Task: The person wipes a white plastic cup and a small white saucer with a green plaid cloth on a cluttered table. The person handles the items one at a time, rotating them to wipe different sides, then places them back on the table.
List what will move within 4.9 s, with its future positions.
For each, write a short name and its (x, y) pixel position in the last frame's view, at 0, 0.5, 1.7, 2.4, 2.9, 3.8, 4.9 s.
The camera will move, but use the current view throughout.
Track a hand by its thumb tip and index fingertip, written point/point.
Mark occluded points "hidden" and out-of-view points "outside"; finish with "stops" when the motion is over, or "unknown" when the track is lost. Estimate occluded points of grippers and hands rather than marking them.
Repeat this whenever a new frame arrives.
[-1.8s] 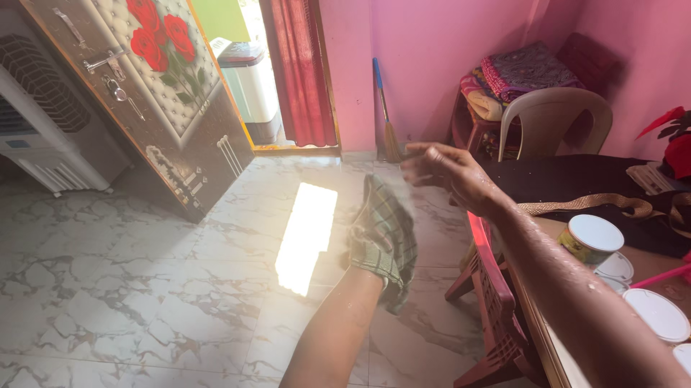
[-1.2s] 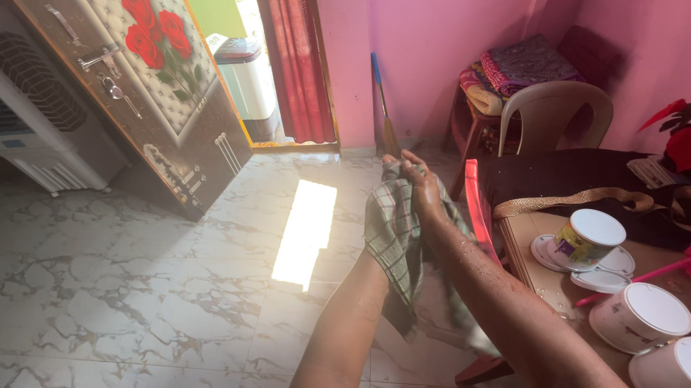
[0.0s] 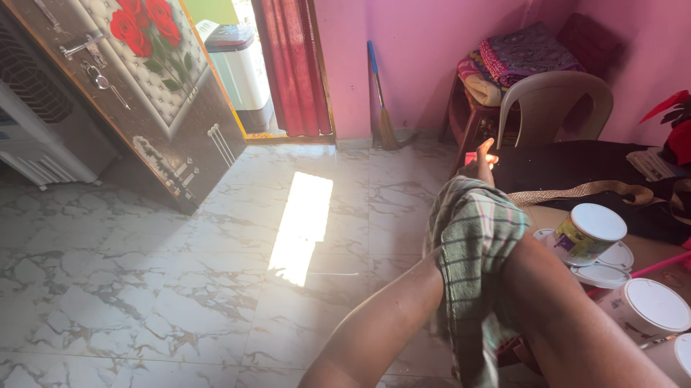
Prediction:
green plaid cloth: (473, 248) (446, 232) (447, 215) (436, 234) (512, 275) (565, 261) (519, 301)
red plastic chair: (507, 345) (507, 345) (507, 345) (507, 345) (507, 345) (507, 345) (511, 229)
left hand: (458, 186)/(456, 169) (466, 168)/(460, 148) (457, 184)/(457, 173) (472, 197)/(473, 183) (498, 199)/(505, 190) (536, 220)/(536, 217) (493, 246)/(466, 244)
right hand: (467, 185)/(486, 172) (425, 200)/(425, 172) (481, 175)/(469, 195) (423, 220)/(419, 214) (534, 184)/(503, 187) (612, 211)/(621, 209) (483, 286)/(502, 260)

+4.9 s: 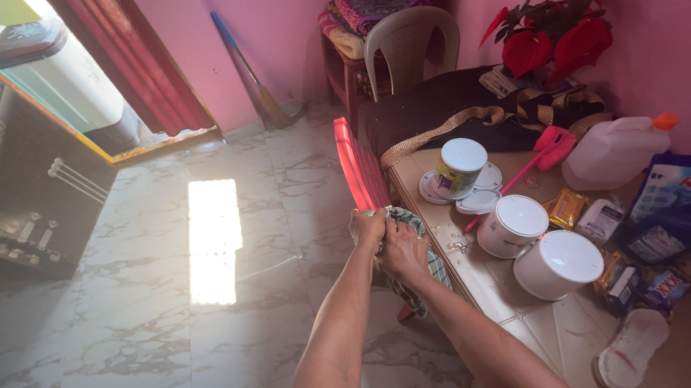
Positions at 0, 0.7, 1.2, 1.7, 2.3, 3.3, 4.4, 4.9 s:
green plaid cloth: (416, 257) (381, 283) (338, 292) (326, 280) (434, 275) (565, 383) (618, 380) outside
large white plastic cup: (558, 265) (558, 265) (558, 265) (558, 265) (558, 265) (566, 280) (575, 297) (573, 310)
red plastic chair: (373, 199) (334, 230) (308, 235) (312, 227) (303, 240) stops
left hand: (383, 210)/(362, 214) (357, 235)/(338, 239) (315, 233)/(299, 238) (306, 232)/(292, 220) (423, 237)/(424, 234) (547, 302)/(551, 255) (562, 321)/(546, 267) (568, 333)/(613, 319)
right hand: (378, 255)/(389, 223) (344, 278)/(353, 252) (301, 286)/(307, 256) (299, 281)/(312, 237) (452, 259)/(449, 243) (553, 357)/(560, 333) (662, 383)/(666, 376) outside

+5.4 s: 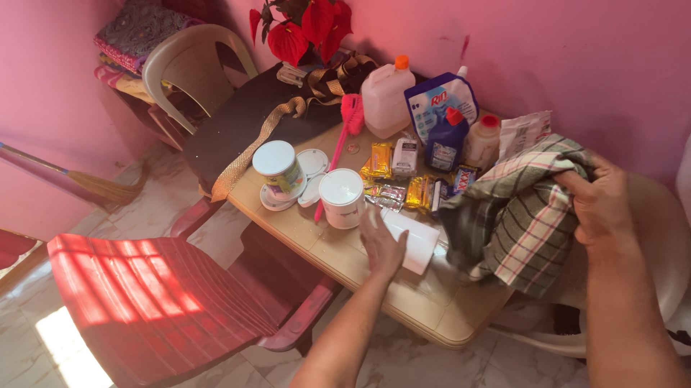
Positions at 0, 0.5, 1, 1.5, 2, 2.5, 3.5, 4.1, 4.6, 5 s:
green plaid cloth: (516, 216) (425, 254) (432, 258) (440, 249) (441, 239) (441, 243) (435, 241) (436, 239) (440, 255) (447, 271)
large white plastic cup: (408, 239) (385, 234) (386, 240) (387, 231) (397, 235) (398, 236) (396, 234) (399, 232) (406, 231) (402, 252)
left hand: (407, 232)/(379, 208) (393, 238)/(382, 236) (393, 244)/(385, 240) (379, 228)/(380, 238) (379, 229)/(378, 234) (374, 224)/(381, 233) (373, 225)/(378, 232) (377, 219)/(382, 228) (377, 223)/(382, 231) (363, 234)/(367, 243)
right hand: (554, 168)/(553, 152) (394, 234)/(397, 212) (387, 238)/(394, 220) (397, 206)/(404, 204) (380, 228)/(381, 206) (384, 231)/(387, 208) (384, 213)/(387, 205) (394, 239)/(389, 214) (421, 218)/(430, 223) (432, 245)/(438, 246)

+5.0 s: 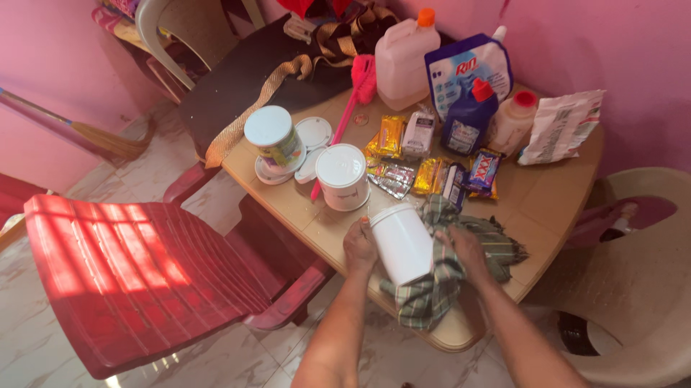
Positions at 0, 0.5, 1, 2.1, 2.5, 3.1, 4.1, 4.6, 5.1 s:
green plaid cloth: (453, 264) (442, 245) (444, 248) (443, 245) (440, 238) (438, 236) (455, 256) (463, 259) (433, 243)
large white plastic cup: (403, 245) (406, 232) (405, 231) (407, 223) (411, 230) (406, 230) (409, 227) (400, 245) (398, 244)
left hand: (364, 218)/(367, 227) (381, 211)/(394, 213) (379, 210)/(386, 218) (381, 202)/(386, 214) (382, 203)/(386, 213) (377, 201)/(382, 214) (371, 202)/(378, 216) (362, 215)/(367, 217) (393, 202)/(390, 207)
right hand: (440, 235)/(447, 235) (418, 231)/(396, 226) (410, 198)/(409, 196) (411, 197)/(417, 200) (395, 220)/(393, 202) (395, 205)/(398, 186) (445, 216)/(444, 217) (442, 231)/(456, 224) (478, 202)/(462, 204)

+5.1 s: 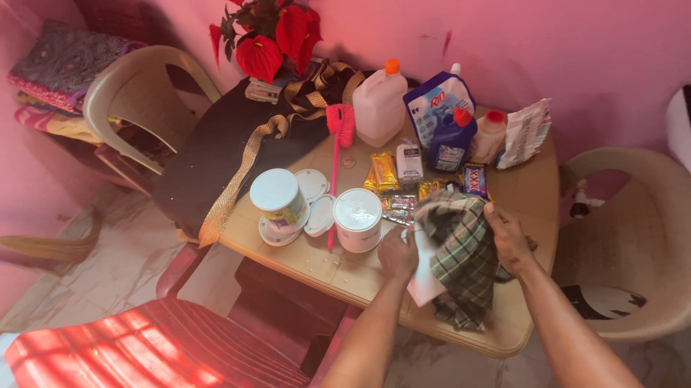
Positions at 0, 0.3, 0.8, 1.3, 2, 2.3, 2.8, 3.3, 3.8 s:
green plaid cloth: (459, 253) (456, 248) (462, 256) (466, 253) (481, 262) (471, 254) (471, 247) (471, 259) (492, 257)
large white plastic cup: (426, 264) (417, 251) (421, 266) (421, 265) (428, 258) (427, 259) (422, 247) (426, 255) (421, 258)
left hand: (410, 227)/(405, 232) (397, 227)/(402, 231) (391, 236)/(397, 240) (396, 228)/(398, 239) (394, 228)/(400, 235) (394, 223)/(396, 236) (392, 222)/(397, 231) (388, 234)/(393, 241) (378, 239)/(383, 246)
right hand: (488, 206)/(470, 211) (417, 244)/(409, 225) (414, 215)/(419, 218) (413, 236)/(409, 214) (424, 211)/(424, 211) (424, 226)/(419, 209) (414, 235)/(408, 213) (426, 215)/(423, 219) (469, 261)/(461, 247)

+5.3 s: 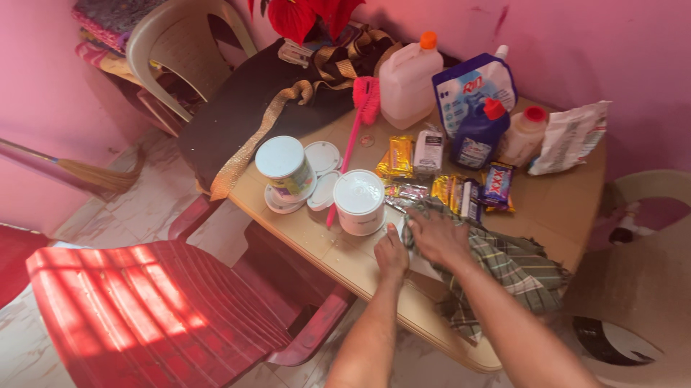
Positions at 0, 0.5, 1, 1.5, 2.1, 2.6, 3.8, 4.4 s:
green plaid cloth: (497, 269) (493, 265) (502, 266) (490, 259) (497, 265) (506, 281) (473, 279) (451, 298)
large white plastic cup: (423, 248) (426, 248) (431, 245) (430, 250) (437, 248) (439, 251) (441, 227) (408, 191)
left hand: (391, 225)/(400, 238) (396, 218)/(401, 232) (397, 220)/(403, 229) (401, 220)/(405, 229) (402, 223)/(404, 226) (402, 220)/(406, 230) (395, 194)/(393, 207) (348, 159)/(361, 176)
right hand: (415, 223)/(412, 209) (417, 234)/(411, 215) (414, 203)/(415, 203) (414, 242)/(407, 217) (420, 195)/(419, 196) (481, 241)/(473, 233) (504, 187)/(485, 186) (480, 213)/(455, 207)

